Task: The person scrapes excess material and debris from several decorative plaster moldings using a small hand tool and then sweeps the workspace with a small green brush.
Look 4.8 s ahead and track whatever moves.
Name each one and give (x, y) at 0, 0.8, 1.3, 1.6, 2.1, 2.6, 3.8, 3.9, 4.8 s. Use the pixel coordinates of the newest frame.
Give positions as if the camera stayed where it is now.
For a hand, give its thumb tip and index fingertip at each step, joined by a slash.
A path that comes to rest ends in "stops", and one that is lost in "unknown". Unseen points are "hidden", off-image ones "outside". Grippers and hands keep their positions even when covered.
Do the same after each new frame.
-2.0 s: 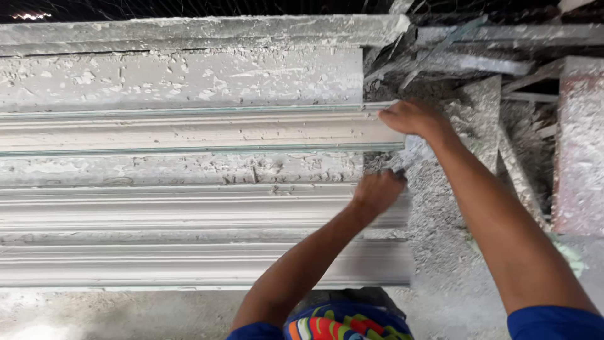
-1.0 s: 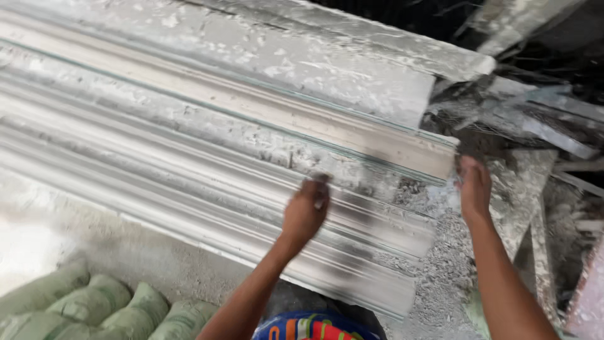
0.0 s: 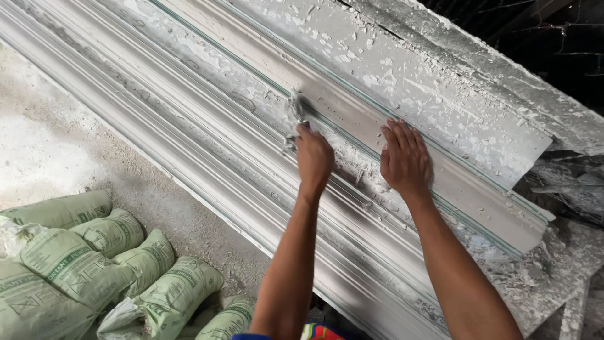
small metal scraper with purple handle: (301, 115) (181, 31) outside outside outside outside outside outside outside
left hand: (323, 139)/(305, 130) (190, 43)/(192, 49) (147, 16)/(148, 20) outside outside outside outside outside outside
right hand: (387, 149)/(383, 131) (390, 150)/(386, 128) (190, 24)/(192, 1) (196, 29)/(192, 9) (211, 30)/(220, 18) outside outside outside outside

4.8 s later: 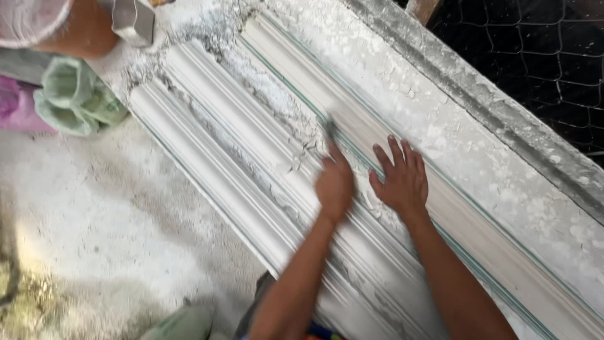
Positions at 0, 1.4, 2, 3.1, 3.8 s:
small metal scraper with purple handle: (330, 132) (248, 57) (260, 65) outside (298, 38)
left hand: (340, 172)/(331, 148) (252, 88)/(243, 70) (250, 89)/(260, 88) outside (290, 28)/(294, 33)
right hand: (372, 174)/(375, 151) (373, 176)/(377, 152) (277, 125)/(297, 110) (277, 12)/(288, 3) (435, 231)/(452, 243)

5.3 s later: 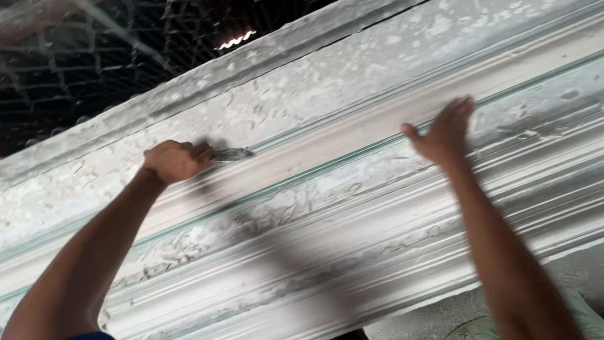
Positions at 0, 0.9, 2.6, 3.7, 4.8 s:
small metal scraper with purple handle: (217, 154) (495, 36) outside outside outside
left hand: (217, 169)/(220, 165) (493, 47)/(487, 52) outside outside outside
right hand: (405, 137)/(461, 110) outside outside outside outside

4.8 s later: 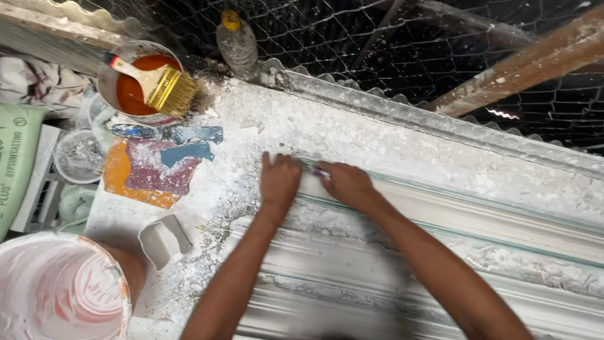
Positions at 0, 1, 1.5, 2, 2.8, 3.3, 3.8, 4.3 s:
small metal scraper with purple handle: (311, 168) (309, 163) (295, 144) (403, 189) (416, 180) (584, 219) (467, 203) outside
left hand: (294, 173)/(297, 171) (321, 164)/(316, 160) (306, 151)/(283, 148) (406, 200)/(411, 201) (416, 191)/(404, 186) (588, 228)/(577, 223) (464, 217)/(466, 204) outside
right hand: (325, 184)/(317, 169) (322, 203)/(323, 179) (498, 234)/(530, 252) (496, 235)/(539, 241) (489, 235)/(535, 238) (577, 268)/(600, 260) outside outside

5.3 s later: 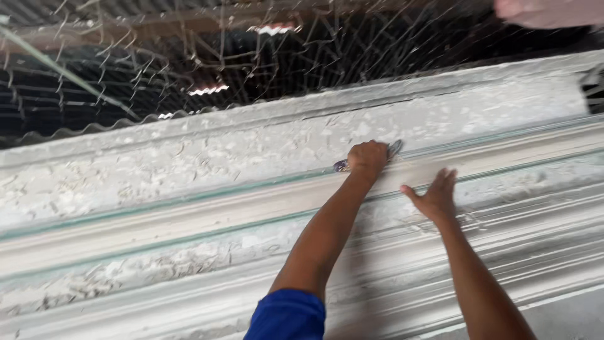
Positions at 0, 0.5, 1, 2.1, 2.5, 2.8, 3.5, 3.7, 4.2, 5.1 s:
small metal scraper with purple handle: (382, 154) (318, 179) (477, 144) (347, 159) (537, 123) (505, 135) outside (544, 128) outside (592, 118)
left hand: (384, 158)/(379, 163) (313, 189)/(312, 180) (473, 155)/(466, 157) (361, 167)/(337, 171) (547, 127)/(525, 132) (501, 146)/(503, 143) outside (539, 140)/(530, 139) outside (592, 129)/(583, 135)
right hand: (402, 192)/(446, 173) (404, 191)/(449, 173) (498, 184)/(505, 163) (580, 158)/outside (578, 160)/outside (573, 160)/(601, 150) (566, 174)/(584, 156) (566, 162)/outside (566, 163)/(603, 148) (561, 167)/(588, 151)

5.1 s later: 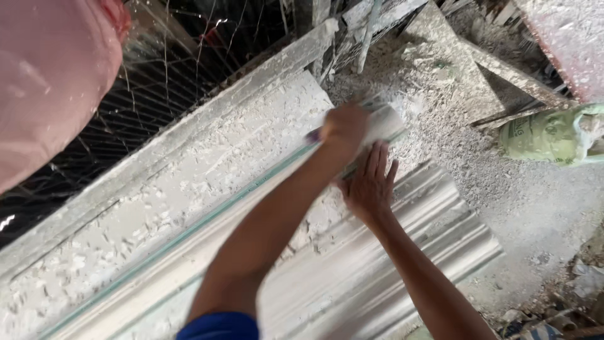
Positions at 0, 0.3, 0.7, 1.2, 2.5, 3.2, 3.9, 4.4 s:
small metal scraper with purple handle: (354, 115) (164, 308) outside outside outside outside outside outside
left hand: (356, 132)/(354, 138) (181, 320)/(179, 314) outside outside outside outside outside outside
right hand: (339, 190)/(368, 155) (330, 182)/(370, 148) (312, 234)/(315, 210) outside outside outside outside outside

